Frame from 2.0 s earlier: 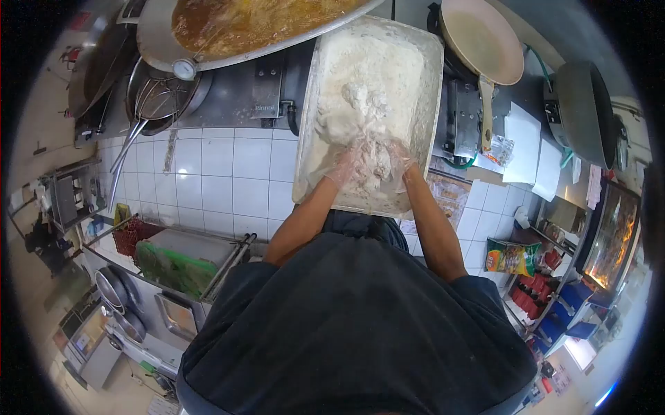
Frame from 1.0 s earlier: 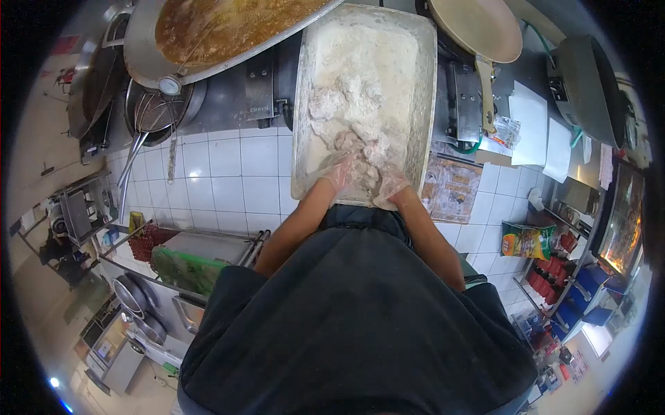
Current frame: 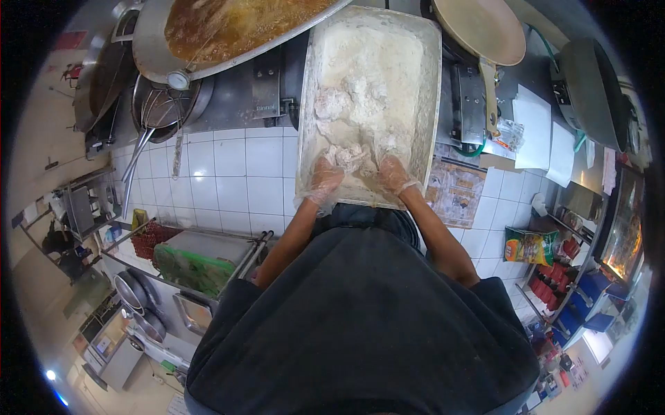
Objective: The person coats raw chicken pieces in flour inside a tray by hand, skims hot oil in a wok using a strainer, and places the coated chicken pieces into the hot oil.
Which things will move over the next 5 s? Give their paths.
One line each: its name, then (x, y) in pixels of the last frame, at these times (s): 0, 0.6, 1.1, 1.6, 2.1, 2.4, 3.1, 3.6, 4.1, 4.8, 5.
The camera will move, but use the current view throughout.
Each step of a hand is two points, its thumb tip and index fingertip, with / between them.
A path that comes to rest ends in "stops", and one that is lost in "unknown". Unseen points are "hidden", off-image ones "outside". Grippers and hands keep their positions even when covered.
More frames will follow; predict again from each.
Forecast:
floured chicken piece: (345, 158) (375, 137) (380, 127) (354, 142) (344, 139) (298, 32) (182, 8) hidden hidden hidden hidden
floured chicken piece: (382, 161) (382, 171) (386, 170) (386, 168) (397, 151) (389, 41) outside hidden hidden hidden hidden
floured chicken piece: hidden hidden hidden hidden hidden hidden hidden hidden (332, 145) (353, 132) (341, 131)
floured chicken piece: hidden hidden hidden hidden hidden hidden hidden hidden hidden (371, 137) (363, 162)
left hand: (342, 166)/(341, 156) (377, 147)/(377, 140) (375, 130)/(375, 126) (351, 154)/(350, 141) (359, 138)/(350, 140) (295, 44)/(280, 32) (171, 1)/outside outside (351, 144)/(335, 141) (365, 133)/(365, 121) (357, 137)/(353, 130)
right hand: (365, 177)/(376, 167) (381, 180)/(386, 174) (395, 176)/(395, 174) (387, 171)/(395, 171) (393, 148)/(403, 145) (373, 36)/(370, 18) outside outside (392, 118)/(401, 110) (379, 116)/(368, 117) (386, 127)/(382, 127)

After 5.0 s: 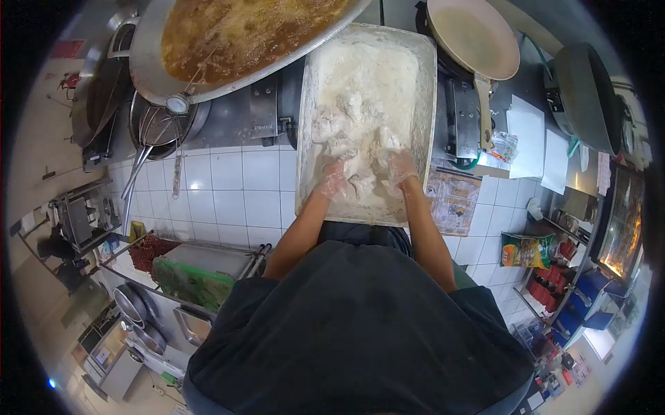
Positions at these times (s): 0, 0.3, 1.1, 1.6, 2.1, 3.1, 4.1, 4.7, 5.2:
floured chicken piece: (339, 150) (332, 159) (326, 175) (345, 167) (345, 152) outside hidden hidden hidden
floured chicken piece: (362, 184) (362, 184) (357, 176) (378, 168) (387, 161) outside hidden hidden hidden
floured chicken piece: hidden hidden hidden hidden hidden hidden hidden (346, 131) (356, 150)
floured chicken piece: hidden hidden (369, 119) (369, 119) (369, 119) (369, 119) (369, 119) (373, 114) (378, 141)
left hand: (354, 156)/(350, 149) (341, 163)/(329, 164) (330, 183)/(322, 182) (343, 169)/(340, 167) (353, 157)/(344, 160) outside unknown
right hand: (383, 147)/(378, 147) (384, 176)/(383, 173) (355, 174)/(352, 166) (378, 169)/(383, 157) (385, 157)/(390, 150) outside unknown

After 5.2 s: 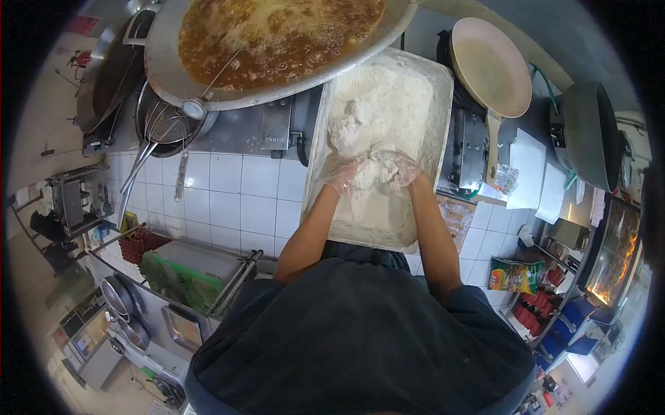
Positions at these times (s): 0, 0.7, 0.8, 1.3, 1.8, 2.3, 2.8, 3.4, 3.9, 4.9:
floured chicken piece: (364, 172) (348, 177) (348, 176) (342, 187) (338, 179) (339, 176) (341, 176) (365, 155) outside hidden
floured chicken piece: (387, 166) (388, 173) (390, 170) (374, 168) (344, 102) (341, 102) (351, 101) (422, 148) outside hidden
left hand: (365, 161)/(353, 150) (350, 185)/(346, 182) (348, 186)/(344, 183) (346, 188)/(343, 185) (346, 187)/(333, 181) (350, 184)/(340, 175) (350, 185)/(347, 181) (366, 159)/(364, 154) outside (348, 42)/(323, 31)
right hand: (383, 158)/(374, 150) (390, 181)/(401, 174) (393, 179)/(400, 171) (379, 169)/(374, 156) (338, 103)/(345, 99) (337, 103)/(342, 94) (355, 105)/(355, 92) (418, 146)/(420, 126) outside outside

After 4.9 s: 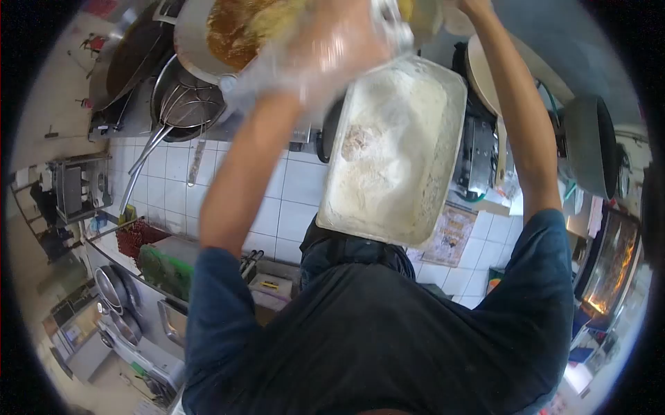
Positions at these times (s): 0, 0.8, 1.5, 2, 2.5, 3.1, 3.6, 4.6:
pinkish floured chicken piece: (359, 142) (358, 146) (384, 163) (372, 162) (376, 157) (374, 156) (386, 159) (381, 25)
floured chicken piece: hidden (387, 162) (388, 143) (407, 158) (406, 155) (408, 171) (407, 162) (410, 21)
left hand: (405, 37)/(380, 26) (361, 154)/(362, 145) (391, 158)/(392, 154) (374, 153)/(374, 158) (388, 163)/(376, 151) (367, 167)/(364, 160) (386, 157)/(384, 152) (362, 8)/(358, 1)
right hand: outside (385, 172)/(397, 156) (386, 149)/(381, 134) (402, 163)/(409, 158) (402, 161)/(409, 153) (410, 173)/(416, 166) (412, 164)/(417, 158) (432, 17)/(432, 8)

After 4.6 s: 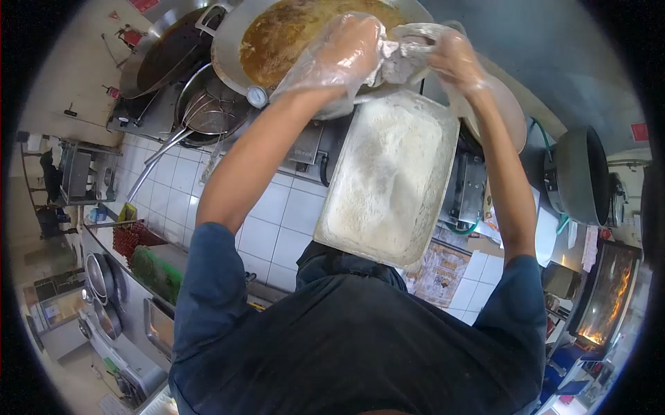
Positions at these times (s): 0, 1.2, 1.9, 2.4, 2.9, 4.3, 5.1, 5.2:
left hand: (367, 43)/(365, 39) (393, 184)/(396, 182) (392, 151)/(392, 151) (385, 162)/(397, 158) (375, 177)/(395, 174) (371, 192)/(391, 190) (361, 236)/(363, 234) (362, 246)/(357, 242)
right hand: (422, 53)/(423, 46) (440, 187)/(414, 178) (432, 222)/(422, 209) (411, 207)/(406, 205) (407, 207)/(406, 206) (407, 190)/(408, 184) (406, 164)/(407, 160) (417, 172)/(420, 167)

